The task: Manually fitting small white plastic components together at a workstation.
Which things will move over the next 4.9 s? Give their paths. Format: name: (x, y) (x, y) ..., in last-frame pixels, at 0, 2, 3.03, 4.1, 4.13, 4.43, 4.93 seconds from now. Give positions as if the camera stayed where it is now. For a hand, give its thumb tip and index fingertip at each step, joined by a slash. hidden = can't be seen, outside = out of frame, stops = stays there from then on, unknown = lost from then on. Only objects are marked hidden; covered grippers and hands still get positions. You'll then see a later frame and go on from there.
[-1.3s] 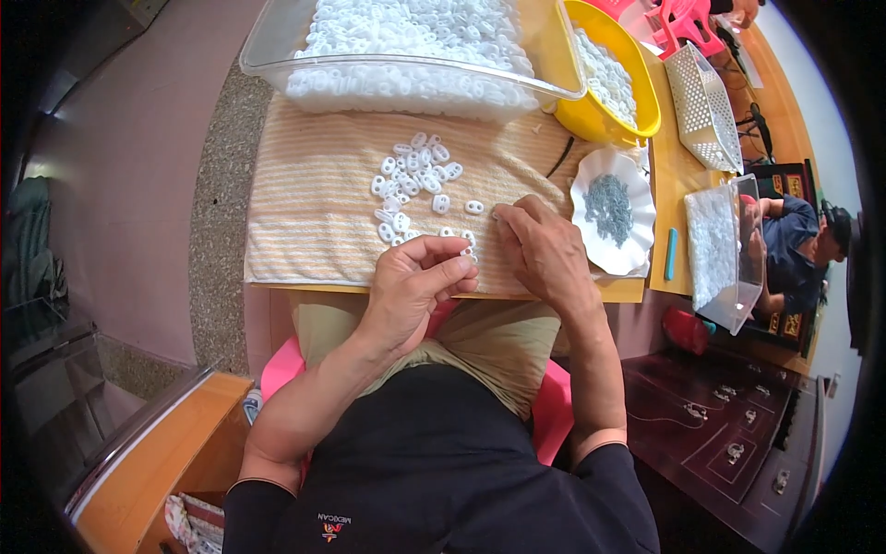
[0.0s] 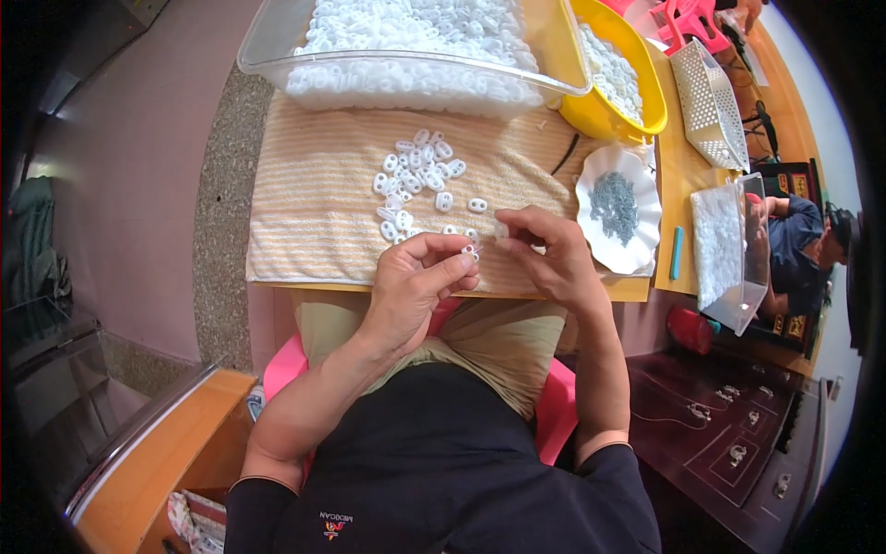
white oval two-hole plastic shell: (501, 230) (494, 254) (491, 254) stops
right hand: (507, 244)/(503, 218) (501, 261)/(482, 241) (500, 263)/(482, 241) (498, 268)/(480, 246) stops

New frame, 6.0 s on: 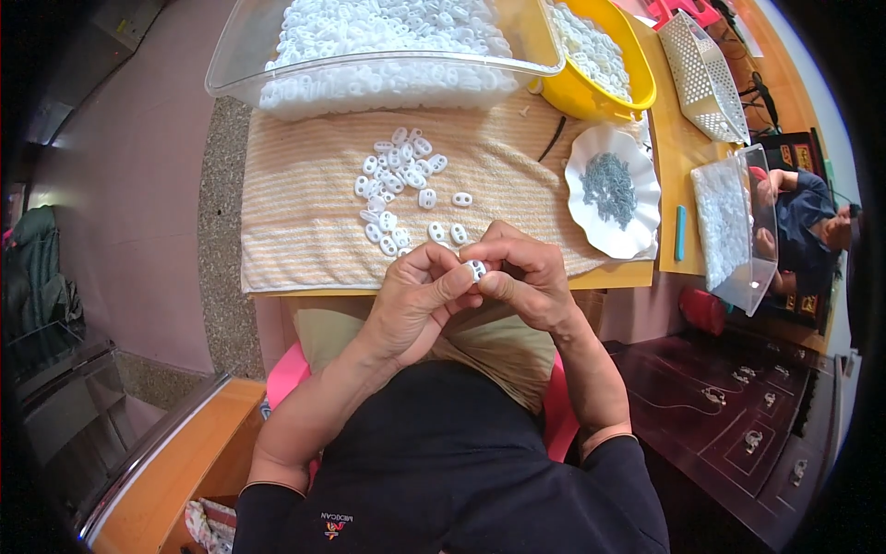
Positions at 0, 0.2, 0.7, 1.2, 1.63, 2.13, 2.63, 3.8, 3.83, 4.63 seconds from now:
white oval two-hole plastic shell: (475, 269) (476, 271) (476, 273) (569, 177) hidden hidden hidden hidden hidden hidden
white oval two-hole plastic shell: (458, 234) (458, 234) (458, 234) (458, 234) (458, 234) (458, 234) (458, 234) (431, 219) (431, 220) (440, 222)
left hand: (463, 271)/(458, 270) (462, 273)/(459, 273) (467, 276)/(463, 272) (463, 263)/(464, 269) (471, 266)/(470, 271) (419, 233)/(418, 238) (378, 213)/(378, 216) (418, 222)/(422, 213) (419, 223)/(422, 213) (434, 233)/(442, 211)
right hand: (478, 281)/(464, 255) (474, 286)/(462, 258) (478, 290)/(467, 265) (567, 183)/(567, 176) (641, 58)/(655, 45) (485, 223)/(484, 207) (471, 239)/(476, 229) (435, 226)/(426, 216) (436, 227)/(427, 217) (459, 218)/(447, 218)

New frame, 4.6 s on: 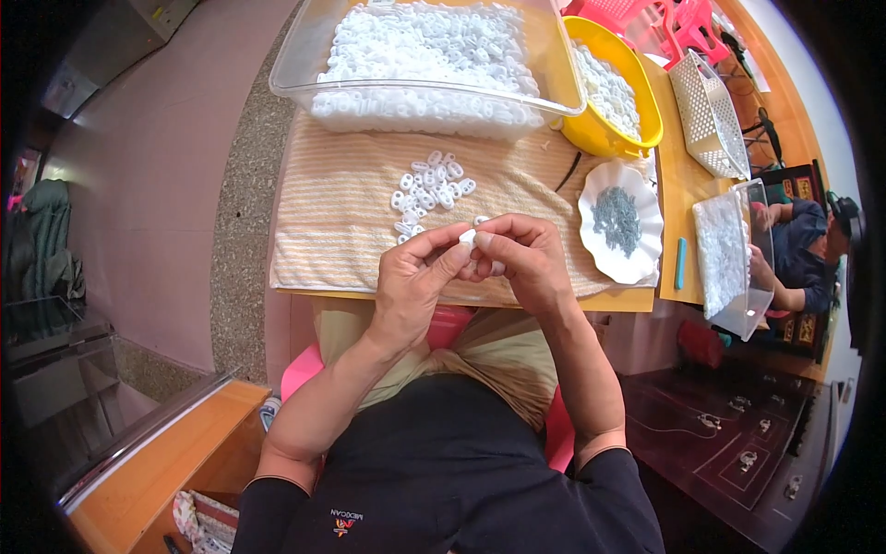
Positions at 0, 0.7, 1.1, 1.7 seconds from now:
left hand: (464, 247)/(470, 229) (453, 243)/(463, 229) (459, 245)/(468, 233) (469, 256)/(473, 247)
right hand: (485, 236)/(474, 235) (488, 244)/(479, 244) (487, 249)/(478, 241) (481, 255)/(477, 250)

